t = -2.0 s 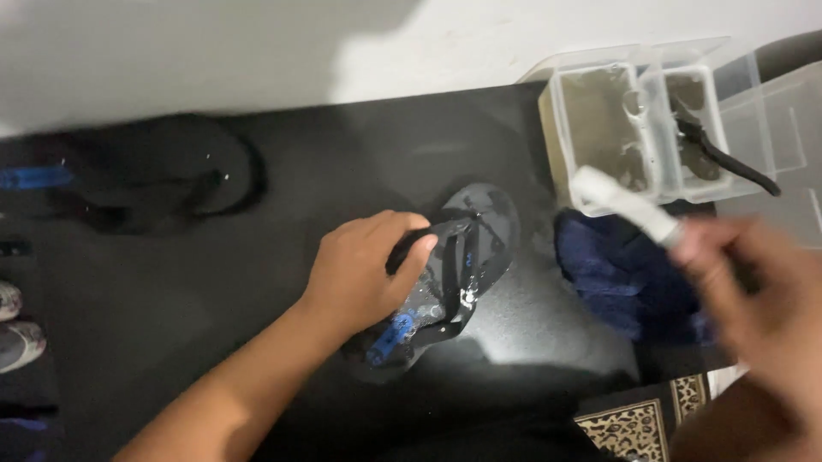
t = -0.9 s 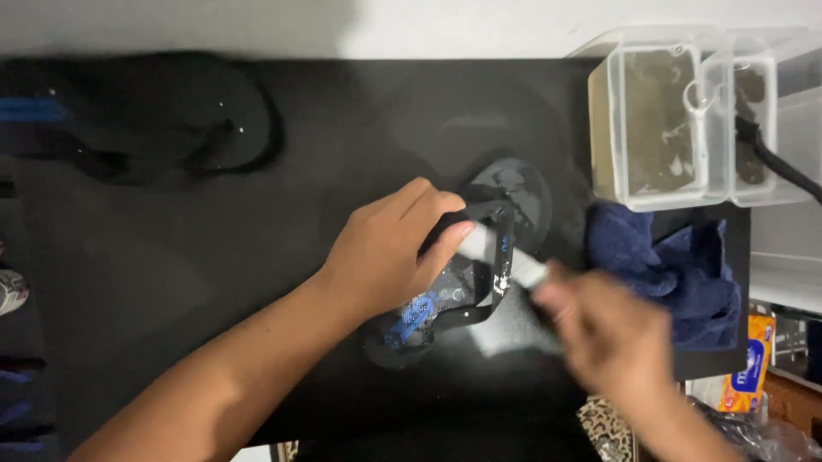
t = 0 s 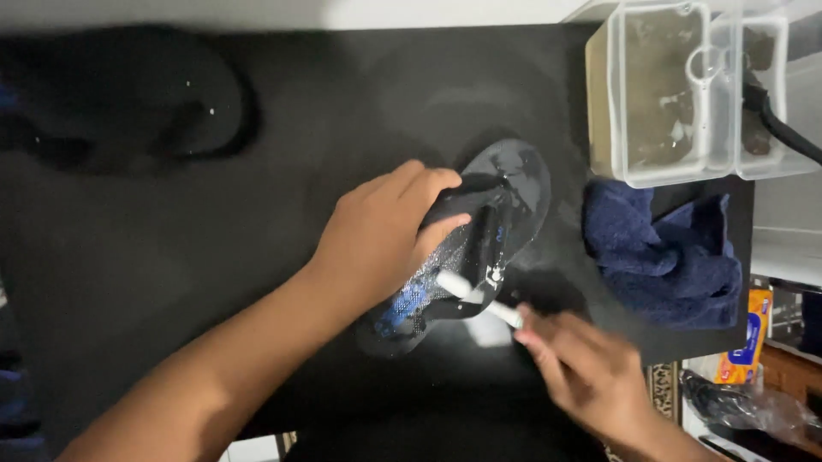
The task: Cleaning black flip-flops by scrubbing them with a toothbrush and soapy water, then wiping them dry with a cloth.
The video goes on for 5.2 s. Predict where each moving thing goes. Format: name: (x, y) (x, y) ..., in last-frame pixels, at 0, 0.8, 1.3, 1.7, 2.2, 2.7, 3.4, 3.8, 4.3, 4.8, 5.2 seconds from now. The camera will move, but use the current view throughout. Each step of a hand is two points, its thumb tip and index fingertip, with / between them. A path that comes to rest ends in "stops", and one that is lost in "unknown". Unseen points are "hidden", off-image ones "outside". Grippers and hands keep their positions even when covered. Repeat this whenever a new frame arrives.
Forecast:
black flip-flop with blue logo: (459, 250) (459, 255) (460, 254) (459, 252) (462, 249) (441, 197) stops
white and green toothbrush: (516, 318) (566, 215) (550, 215) (552, 274) (534, 277) (521, 259) (509, 310) (536, 322) (507, 333) (545, 319) (544, 296)
left hand: (462, 222)/(449, 187) (464, 228)/(456, 171) (465, 230)/(432, 218) (469, 218)/(439, 199) (457, 208)/(431, 205) (423, 181)/(421, 98) (408, 182)/(448, 118) stops
right hand: (526, 344)/(520, 328) (574, 235)/(578, 222) (558, 234)/(556, 214) (564, 291)/(564, 288) (543, 301)/(539, 289) (528, 277)/(531, 262) (524, 330)/(513, 323) (554, 343)/(534, 328) (542, 343)/(507, 342) (564, 344)/(550, 332) (560, 316)/(552, 308)

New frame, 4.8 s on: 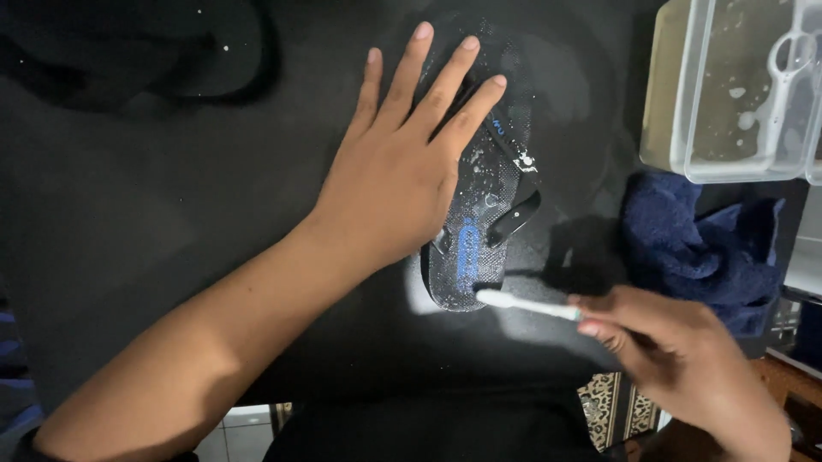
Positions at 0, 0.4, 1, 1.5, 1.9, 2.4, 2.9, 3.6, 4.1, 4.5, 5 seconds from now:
black flip-flop with blue logo: (478, 173) (481, 172) (482, 174) (477, 173) (475, 172) (484, 176) (480, 182) (489, 204) stops
white and green toothbrush: (569, 312) (574, 288) (555, 239) (533, 196) (541, 222) (541, 229) outside outside outside stops
left hand: (438, 148)/(498, 80) (442, 148)/(500, 78) (458, 142)/(504, 82) (441, 135)/(480, 67) (444, 133)/(480, 65) (452, 132)/(488, 62) (449, 134)/(440, 83) (472, 146)/(480, 116) stops
right hand: (588, 340)/(574, 325) (589, 311)/(580, 301) (556, 260)/(557, 236) (535, 216)/(546, 187) (551, 232)/(546, 219) (536, 243)/(537, 230) outside outside outside outside outside

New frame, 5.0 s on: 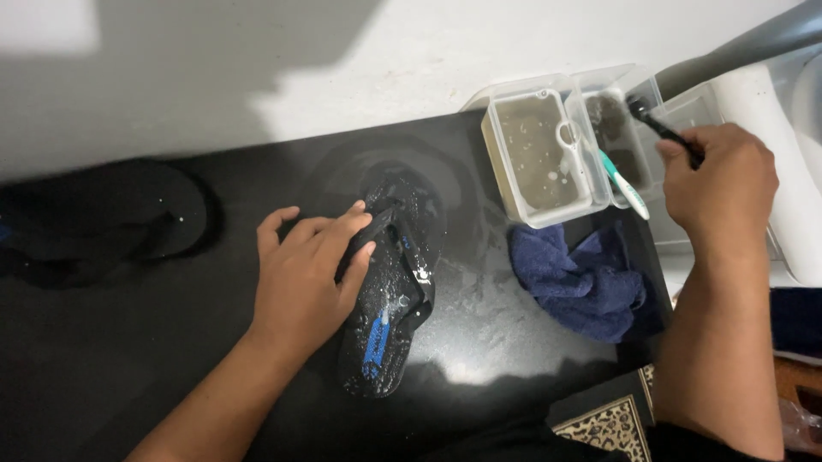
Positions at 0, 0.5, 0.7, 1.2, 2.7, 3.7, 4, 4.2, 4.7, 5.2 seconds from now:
black flip-flop with blue logo: (389, 282) (398, 286) (405, 275) (400, 271) (397, 283) (409, 282) (409, 279) (409, 281) (405, 280) (402, 281)
black scrubbing brush: (677, 139) (613, 141) (573, 148) (589, 140) (442, 312) (482, 273) (479, 240) (461, 216) (444, 229) (445, 227)
left hand: (367, 246)/(366, 223) (405, 275)/(379, 221) (463, 350)/(390, 232) (404, 285)/(388, 226) (404, 290)/(393, 238) (395, 289)/(404, 239) (404, 295)/(427, 266) (408, 296)/(427, 281) (403, 285)/(419, 281) (408, 288)/(418, 291)
right hand: (669, 145)/(676, 145) (617, 153)/(616, 122) (584, 161)/(584, 144) (612, 155)/(603, 142) (457, 337)/(444, 297) (496, 280)/(509, 278) (493, 254)/(488, 228) (472, 221)/(467, 197) (458, 228)/(448, 207) (457, 227)/(448, 199)

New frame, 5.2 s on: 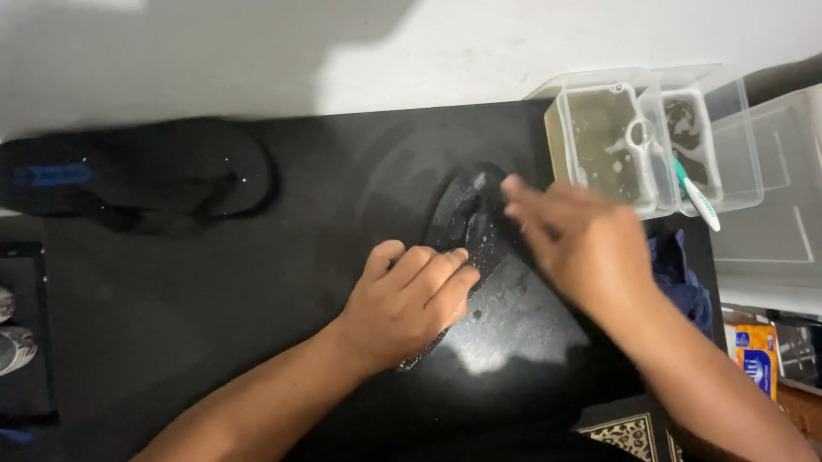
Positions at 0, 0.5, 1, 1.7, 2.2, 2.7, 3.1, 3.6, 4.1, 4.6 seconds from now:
black flip-flop with blue logo: (453, 263) (460, 265) (455, 263) (446, 269) (453, 253) (431, 246) stops
black scrubbing brush: (511, 212) (545, 245) (487, 296) (510, 282) (510, 301) (503, 319) (451, 355) (438, 320) (456, 351) (456, 299)
left hand: (458, 271)/(468, 275) (462, 274)/(462, 249) (449, 269)/(440, 260) (455, 271)/(446, 266) (454, 257)/(434, 252) (426, 221)/(430, 218) (438, 240)/(438, 196) (437, 238)/(438, 188) (436, 240)/(437, 190) (383, 230)/(438, 188)
right hand: (512, 215)/(507, 185) (550, 266)/(548, 234) (495, 311)/(481, 274) (521, 298)/(514, 297) (526, 327)/(508, 292) (534, 350)/(512, 311) (500, 382)/(460, 351) (476, 334)/(447, 314) (505, 378)/(467, 351) (519, 315)/(462, 290)

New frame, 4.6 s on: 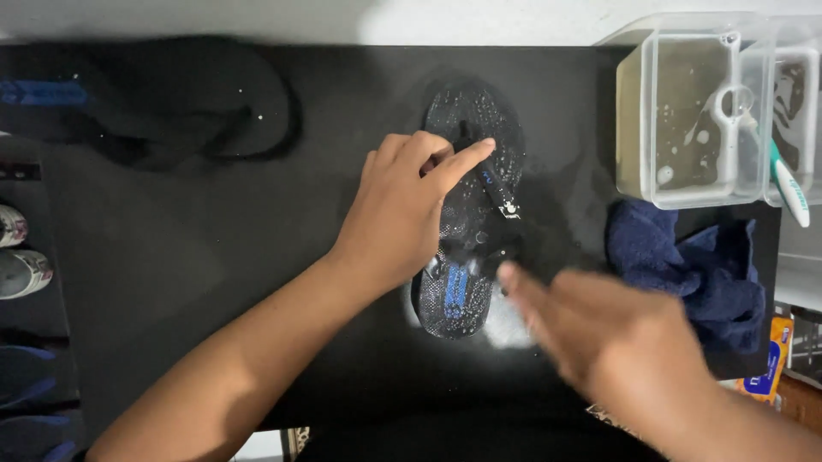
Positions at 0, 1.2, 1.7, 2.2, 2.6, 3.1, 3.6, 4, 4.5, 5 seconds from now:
black flip-flop with blue logo: (466, 212) (464, 210) (468, 214) (476, 211) (493, 210) (486, 205) (478, 262) (454, 264) (437, 279) (438, 281)
black scrubbing brush: (503, 280) (509, 257) (532, 249) (730, 231) outside (817, 140) stops
dark blue cloth: (687, 267) (687, 267) (687, 267) (687, 267) (687, 267) (687, 267) (657, 301) (566, 246) (527, 238) (537, 237)
left hand: (418, 190)/(488, 147) (436, 173)/(480, 137) (453, 165)/(474, 137) (460, 202)/(469, 130) (455, 179)/(469, 152) (504, 327)/(465, 173) (454, 344)/(490, 238) (469, 324)/(467, 315) (439, 328)/(449, 321) (432, 328)/(447, 320)
right hand: (563, 300)/(505, 268) (532, 277)/(514, 246) (546, 259)/(528, 239) (728, 251)/(724, 214) outside outside (652, 328)/(653, 292) (570, 284)/(559, 245) (520, 272)/(490, 253) (537, 271)/(514, 238)

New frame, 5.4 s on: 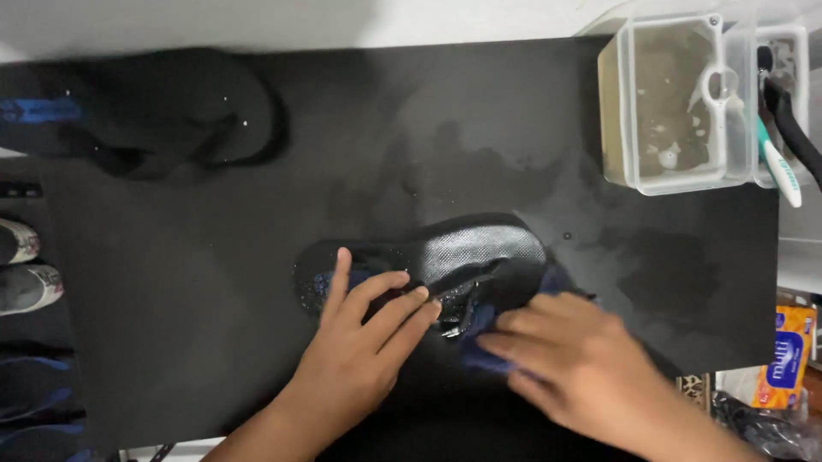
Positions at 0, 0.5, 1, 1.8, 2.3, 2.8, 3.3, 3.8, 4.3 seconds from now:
black flip-flop with blue logo: (424, 276) (456, 242) (442, 227) (446, 229) (436, 234) (428, 244) (427, 233) (448, 235) (449, 233)
dark blue cloth: (520, 331) (540, 246) (504, 247) (484, 282) (515, 227) (445, 173) (455, 252) (472, 269) (541, 241)
left hand: (409, 323)/(432, 308) (450, 285)/(454, 250) (440, 276)/(445, 234) (436, 267)/(431, 219) (478, 302)/(399, 180) (476, 293)/(368, 190) (429, 274)/(395, 181) (432, 276)/(444, 221) (431, 249)/(456, 208)
right hand: (495, 365)/(481, 344) (531, 258)/(532, 224) (495, 257)/(477, 215) (479, 308)/(453, 277) (520, 233)/(498, 190) (464, 214)/(437, 170) (473, 268)/(450, 240) (500, 297)/(468, 250) (567, 239)/(552, 196)

